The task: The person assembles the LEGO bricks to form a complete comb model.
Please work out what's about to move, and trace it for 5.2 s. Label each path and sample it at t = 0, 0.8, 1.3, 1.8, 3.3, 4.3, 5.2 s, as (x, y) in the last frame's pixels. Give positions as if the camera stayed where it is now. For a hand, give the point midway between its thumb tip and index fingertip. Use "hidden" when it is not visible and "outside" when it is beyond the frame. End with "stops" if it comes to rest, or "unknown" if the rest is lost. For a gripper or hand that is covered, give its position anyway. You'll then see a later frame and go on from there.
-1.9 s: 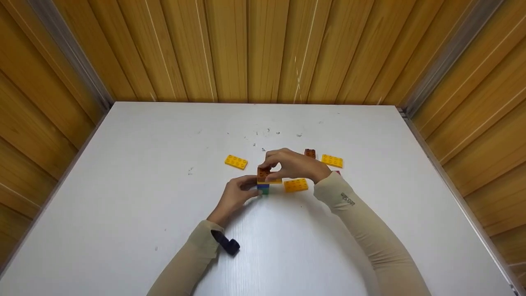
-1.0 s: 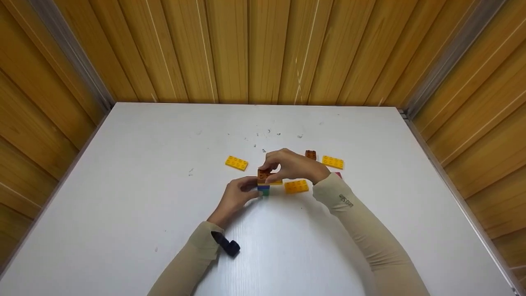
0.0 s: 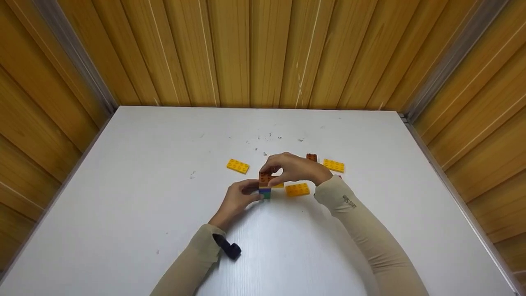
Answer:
flat yellow LEGO plate: (298, 190) (298, 190) (298, 190) (298, 190) (296, 187) (294, 179) (293, 171)
right hand: (269, 184) (274, 182) (283, 182) (291, 185) (297, 191) (296, 183) (293, 176)

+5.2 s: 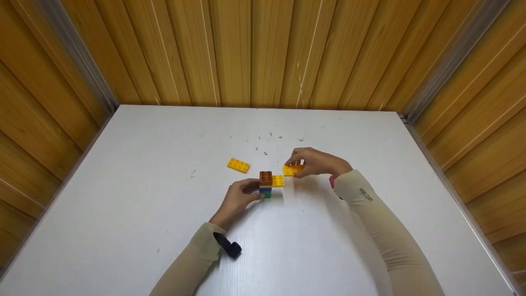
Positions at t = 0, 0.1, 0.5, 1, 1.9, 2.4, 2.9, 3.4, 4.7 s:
flat yellow LEGO plate: (293, 170) (293, 169) (291, 167) (287, 167) (277, 170) (273, 173) stops
right hand: (294, 176) (293, 175) (291, 172) (287, 172) (277, 175) (274, 177) stops

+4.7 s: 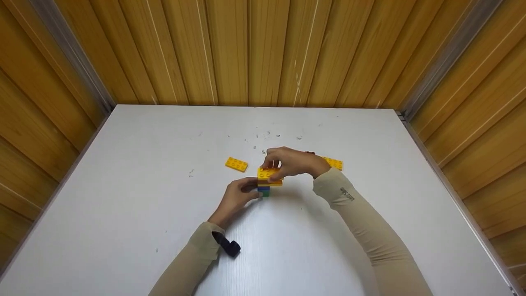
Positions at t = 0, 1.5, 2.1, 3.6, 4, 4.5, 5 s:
right hand: (270, 179) (280, 168) (292, 158) (311, 158) (310, 161) (308, 163) (302, 163)

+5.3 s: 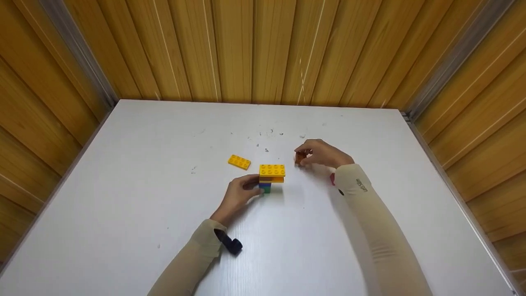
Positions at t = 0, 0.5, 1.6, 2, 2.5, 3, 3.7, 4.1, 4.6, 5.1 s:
brown square LEGO brick: (301, 158) (297, 155) (284, 154) (280, 154) (275, 155) (270, 160) (267, 165) stops
right hand: (302, 162) (299, 159) (285, 160) (283, 159) (277, 160) (273, 166) (270, 169) stops

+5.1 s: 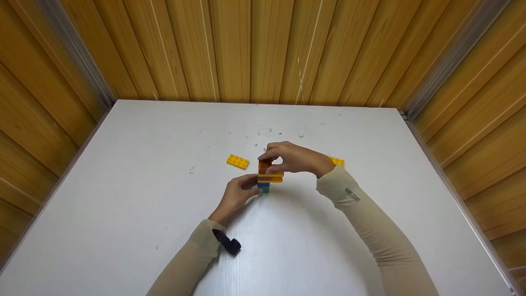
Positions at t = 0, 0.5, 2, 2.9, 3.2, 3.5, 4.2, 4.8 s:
right hand: (267, 172) (267, 171) (268, 168) (263, 154) (261, 157) (257, 158) (250, 162) (245, 165)

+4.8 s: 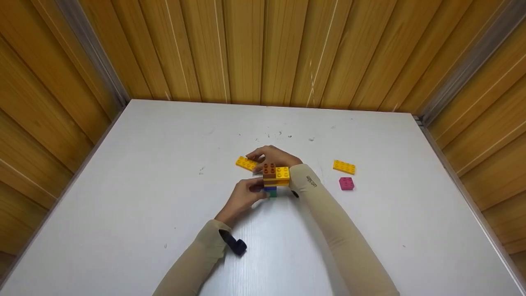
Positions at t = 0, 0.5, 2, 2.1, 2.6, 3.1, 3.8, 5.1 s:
flat yellow LEGO plate: (247, 164) (250, 164) (265, 159) (265, 158) (269, 152) (275, 149) (281, 152) (281, 166)
right hand: (254, 167) (258, 166) (271, 162) (271, 161) (275, 157) (280, 154) (286, 157) (286, 170)

